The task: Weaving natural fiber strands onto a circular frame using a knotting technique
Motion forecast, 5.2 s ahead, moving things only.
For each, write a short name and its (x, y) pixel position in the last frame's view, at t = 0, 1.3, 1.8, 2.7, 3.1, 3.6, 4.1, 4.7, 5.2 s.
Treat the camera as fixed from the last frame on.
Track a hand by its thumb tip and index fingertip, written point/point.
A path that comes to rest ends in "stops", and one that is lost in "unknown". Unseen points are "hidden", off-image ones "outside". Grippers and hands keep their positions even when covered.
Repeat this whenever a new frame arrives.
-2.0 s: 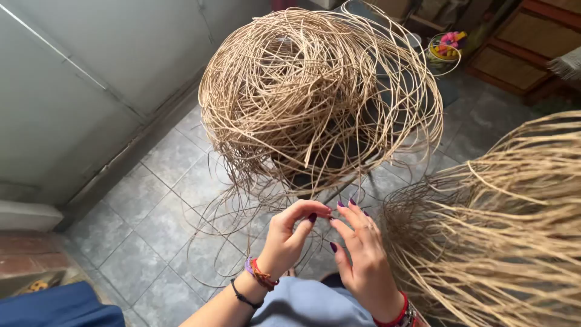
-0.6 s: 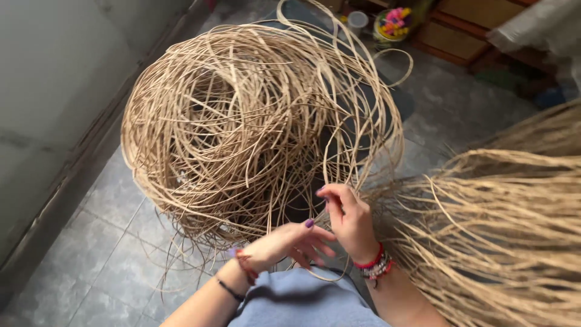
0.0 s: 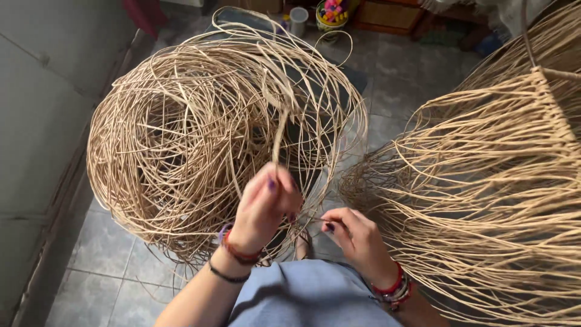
tan fiber strand: (280, 150) (343, 191) (358, 164) (342, 176) (346, 194) (354, 191) (354, 185) (353, 201) (351, 190)
left hand: (272, 181)/(290, 191) (292, 119)/(300, 125) (369, 167)/(381, 162) (342, 169)/(364, 172) (320, 140)/(323, 145) (334, 151)/(355, 159) (352, 171)/(372, 184) (341, 166)/(358, 175) (347, 175)/(369, 180)
right hand: (330, 224)/(325, 219) (370, 222)/(365, 221) (363, 192)/(361, 177) (341, 209)/(341, 195) (375, 242)/(368, 244) (368, 218)/(365, 222) (352, 203)/(352, 192) (354, 224)/(363, 207) (355, 207)/(353, 204)

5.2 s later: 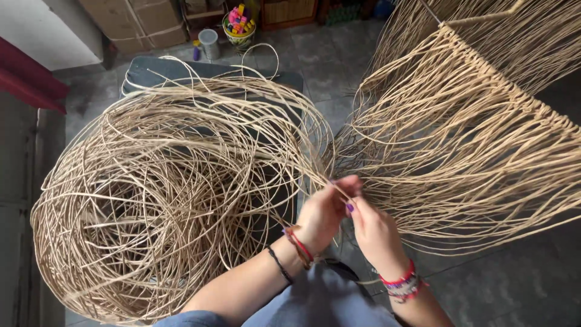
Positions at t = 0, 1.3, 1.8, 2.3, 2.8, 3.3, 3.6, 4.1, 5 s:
tan fiber strand: (343, 194) (350, 201) (354, 204) (352, 208) (345, 204) (337, 201) (384, 232) (404, 248) outside
left hand: (334, 183)/(355, 179) (300, 172)/(315, 166) (311, 176)/(327, 173) (313, 175)/(324, 179) (317, 178)/(326, 177) (322, 183)/(333, 180) (299, 183)/(321, 181) (407, 241)/(425, 235) outside
right hand: (353, 209)/(350, 206) (395, 224)/(388, 234) (389, 224)/(381, 230) (379, 230)/(368, 231) (362, 223)/(354, 225) (348, 221)/(339, 210) (402, 247)/(392, 259) (403, 266)/(395, 276) outside

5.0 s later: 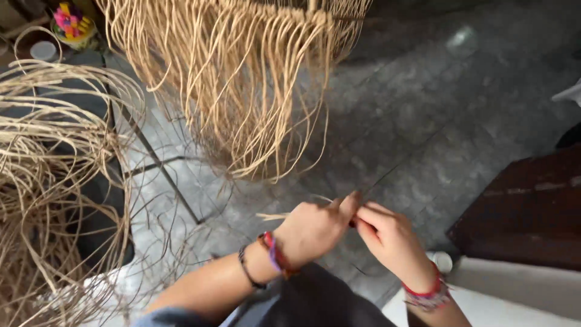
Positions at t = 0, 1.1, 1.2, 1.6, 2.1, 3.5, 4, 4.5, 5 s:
tan fiber strand: (350, 214) (359, 162) (354, 148) (362, 140) (368, 110) (378, 75) (357, 26) (384, 61) (409, 41)
left hand: (350, 218)/(356, 191) (355, 174)/(356, 157) (317, 160)/(321, 152) (348, 148)/(343, 151) (352, 130)/(352, 129) (372, 88)/(359, 78) (367, 71)/(353, 34) (398, 94)/(391, 97) (405, 21)/(397, 11)
right hand: (359, 219)/(353, 222) (360, 165)/(363, 172) (384, 156)/(379, 156) (365, 136)/(368, 139) (381, 102)/(384, 106) (403, 65)/(394, 72) (383, 19)/(376, 19) (397, 74)/(379, 73) (407, 68)/(415, 48)

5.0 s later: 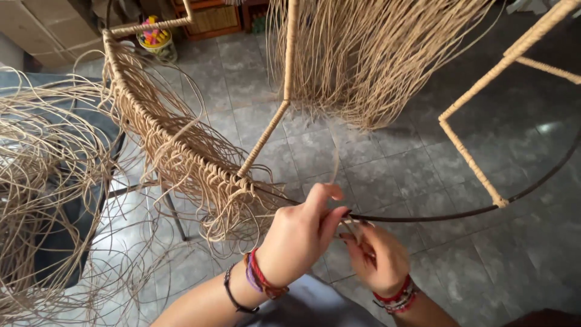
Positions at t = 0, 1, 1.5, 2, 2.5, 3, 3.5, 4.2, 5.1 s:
tan fiber strand: (350, 225) (337, 237) (332, 227) (323, 226) (290, 224) (245, 243) (238, 217) (246, 209) (238, 196)
left hand: (342, 211)/(337, 198) (312, 226)/(330, 204) (260, 208)/(271, 205) (194, 209)/(220, 204) (161, 233)/(171, 213) (227, 238)/(256, 235) (209, 169)/(224, 206) (183, 131)/(201, 176) (202, 241)/(224, 259)
right hand: (350, 243)/(364, 227) (337, 238)/(331, 241) (338, 238)/(329, 238) (329, 238)/(323, 238) (294, 231)/(289, 229) (273, 242)/(283, 229) (273, 236)/(282, 232) (284, 238)/(281, 223) (270, 206)/(268, 189)

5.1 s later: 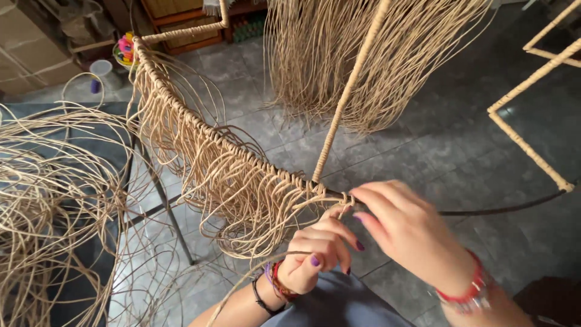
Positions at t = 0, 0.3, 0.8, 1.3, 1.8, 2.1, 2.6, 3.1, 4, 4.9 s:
tan fiber strand: (345, 203) (339, 203) (333, 202) (327, 191) (343, 176) (355, 188) hidden hidden hidden hidden
tan fiber strand: hidden hidden hidden hidden hidden hidden hidden hidden outside (16, 225)
left hand: (320, 257)/(326, 274) (331, 256)/(342, 270) (311, 231)/(317, 250) (339, 239)/(335, 240) (360, 206)/(364, 179) (349, 237)/(352, 214) outside outside outside/(16, 207) outside
right hand: (363, 210)/(356, 193) (347, 206)/(349, 203) (348, 204)/(343, 196) (342, 191)/(368, 199) (359, 176)/(361, 174) (389, 202)/(374, 181) outside outside outside (88, 232)/(95, 236)

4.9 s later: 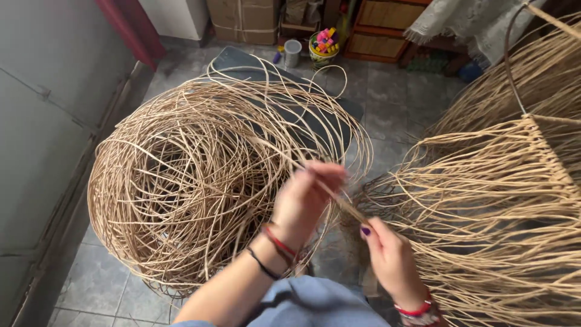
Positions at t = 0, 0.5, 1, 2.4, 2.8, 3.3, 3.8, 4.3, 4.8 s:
tan fiber strand: (343, 203) (352, 215) (354, 215) (343, 217) (332, 224) (325, 231) (333, 233) (326, 233) (380, 289)
left hand: (314, 173)/(333, 174) (336, 187)/(354, 195) (346, 197)/(372, 194) (334, 197)/(353, 215) (316, 191)/(334, 200) (300, 185)/(308, 206) (316, 195)/(323, 202) (304, 193)/(334, 209) (375, 270)/(376, 299)
right hand: (368, 231)/(367, 235) (367, 241)/(365, 241) (365, 231)/(357, 223) (355, 234)/(348, 226) (353, 239)/(348, 217) (354, 241)/(343, 225) (352, 249)/(345, 237) (384, 264)/(381, 248) (412, 325)/(394, 321)

